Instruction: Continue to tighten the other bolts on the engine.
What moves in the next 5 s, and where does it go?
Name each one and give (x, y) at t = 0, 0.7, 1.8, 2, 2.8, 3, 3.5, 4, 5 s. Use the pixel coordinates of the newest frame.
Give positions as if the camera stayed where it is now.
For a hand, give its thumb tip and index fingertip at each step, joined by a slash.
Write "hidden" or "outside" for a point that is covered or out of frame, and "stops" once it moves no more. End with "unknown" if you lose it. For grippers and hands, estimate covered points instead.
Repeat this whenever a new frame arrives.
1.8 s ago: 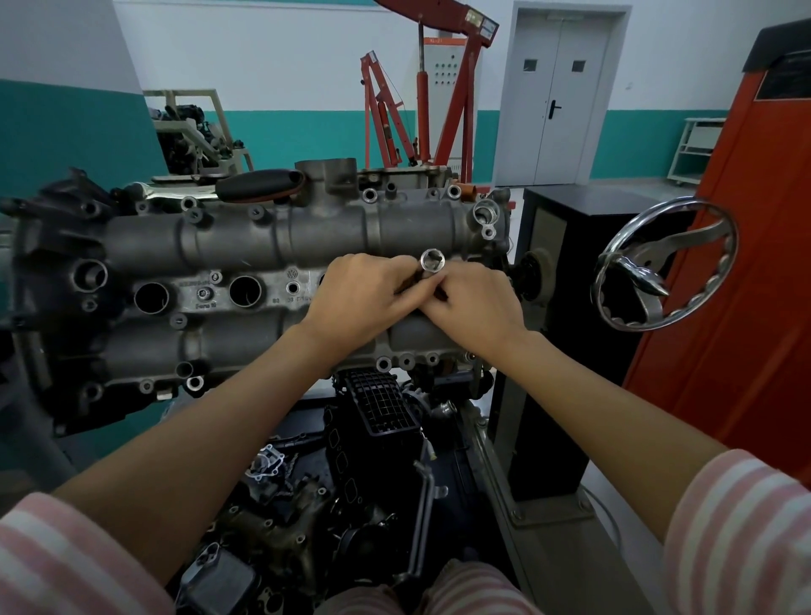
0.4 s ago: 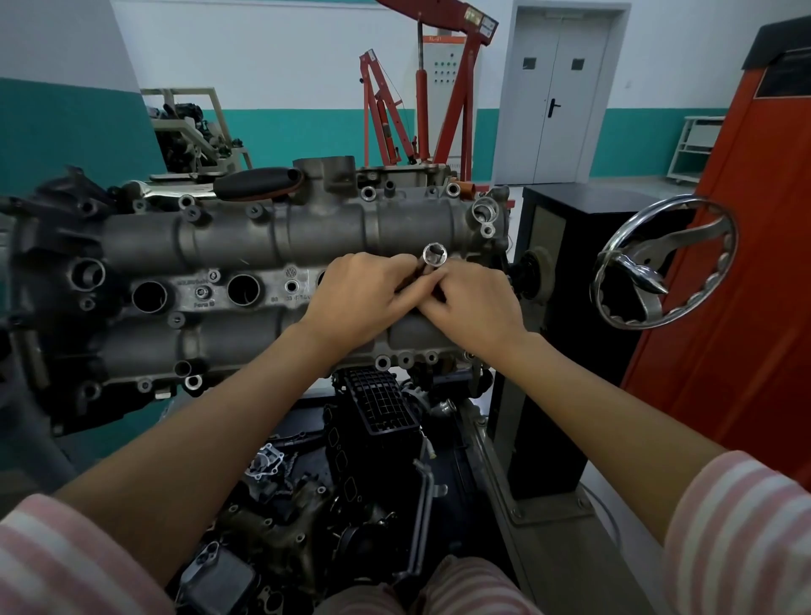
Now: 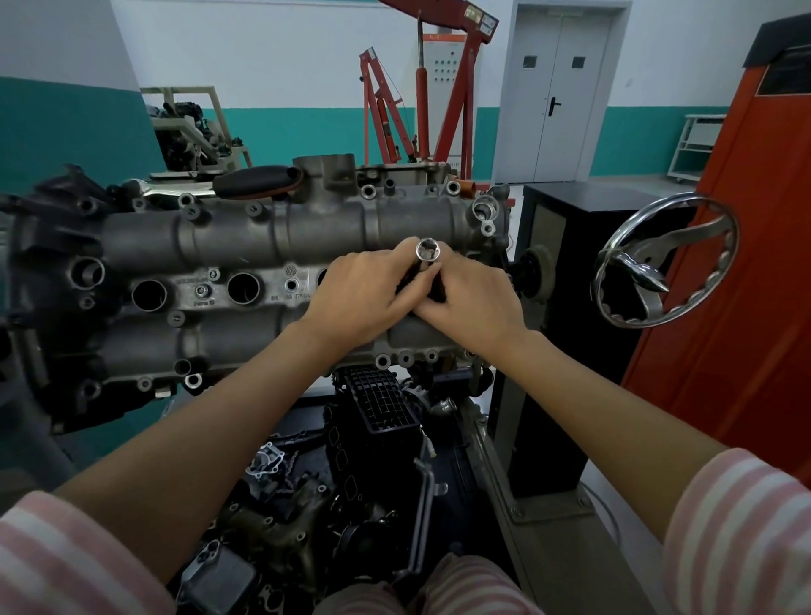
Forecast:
right hand: (402, 277)/(422, 266) (403, 280)/(423, 279) (408, 280)/(431, 272) (407, 280)/(428, 270) (412, 280)/(430, 270) (410, 281)/(429, 282) stops

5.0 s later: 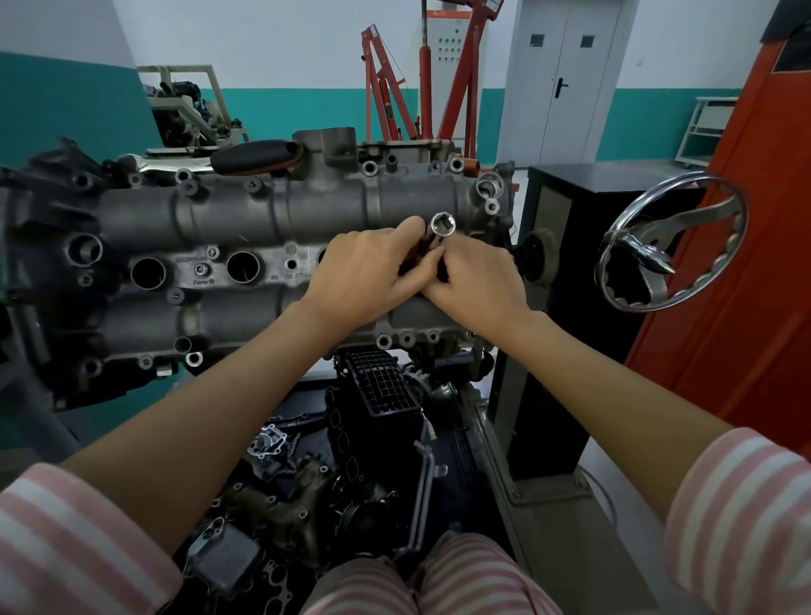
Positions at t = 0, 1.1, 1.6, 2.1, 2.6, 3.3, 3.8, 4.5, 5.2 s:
left hand: (442, 245)/(410, 245) (436, 246)/(405, 255) (438, 246)/(407, 249) (440, 245)/(399, 268) (439, 249)/(410, 247) (440, 241)/(410, 248) (441, 244)/(409, 242) (440, 244)/(407, 246) (435, 244)/(408, 250)

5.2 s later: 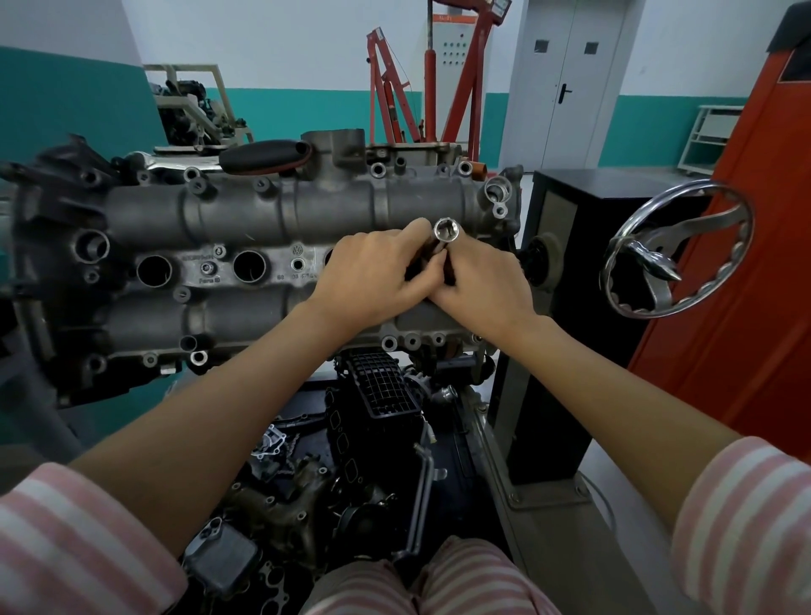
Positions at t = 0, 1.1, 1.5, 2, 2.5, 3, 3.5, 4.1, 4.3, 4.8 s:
right hand: (418, 262)/(436, 254) (419, 263)/(437, 270) (411, 265)/(433, 277) (416, 260)/(435, 256) (418, 259)/(437, 251) (419, 261)/(439, 254) (420, 263)/(441, 272) (418, 262)/(441, 260) stops

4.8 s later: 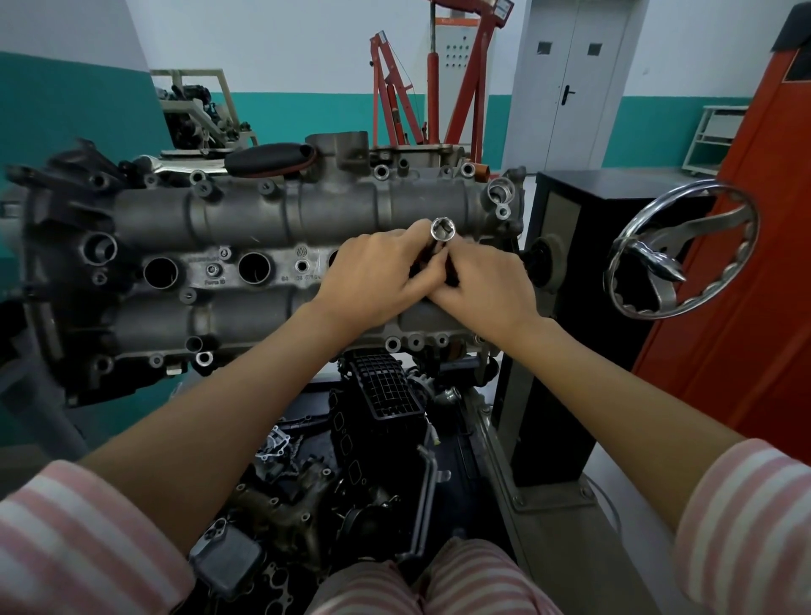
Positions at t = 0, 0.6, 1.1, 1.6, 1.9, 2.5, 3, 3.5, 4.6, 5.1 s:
right hand: (420, 264)/(440, 260) (423, 263)/(441, 252) (424, 263)/(444, 255) (420, 264)/(443, 260) (422, 265)/(439, 279) (425, 265)/(437, 273) (417, 265)/(440, 272) (417, 263)/(440, 264) (420, 262)/(439, 256) (421, 263)/(432, 267)

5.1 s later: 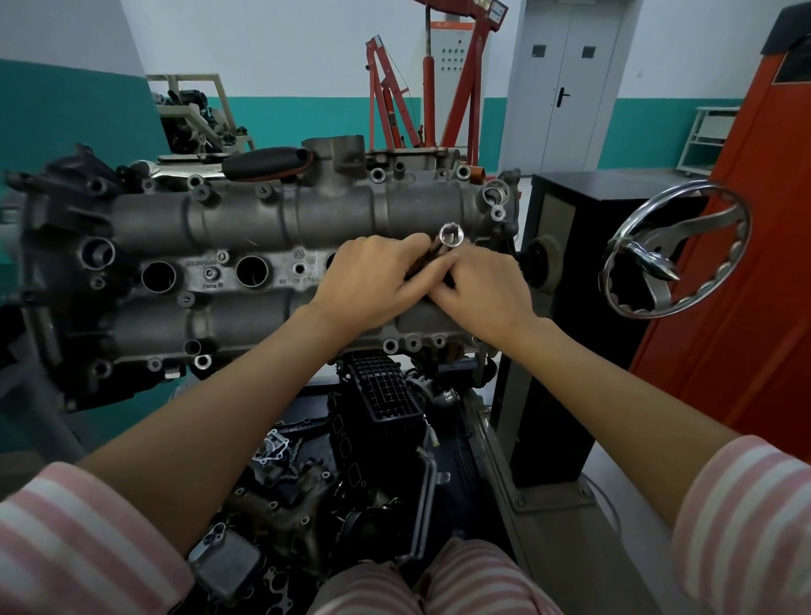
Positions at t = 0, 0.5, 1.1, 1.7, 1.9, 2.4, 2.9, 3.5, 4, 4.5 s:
left hand: (453, 253)/(415, 265) (446, 250)/(409, 262) (442, 250)/(416, 257) (447, 252)/(414, 254) (448, 251)/(412, 267) (446, 254)/(415, 253) (452, 254)/(403, 278) (449, 252)/(405, 274) stops

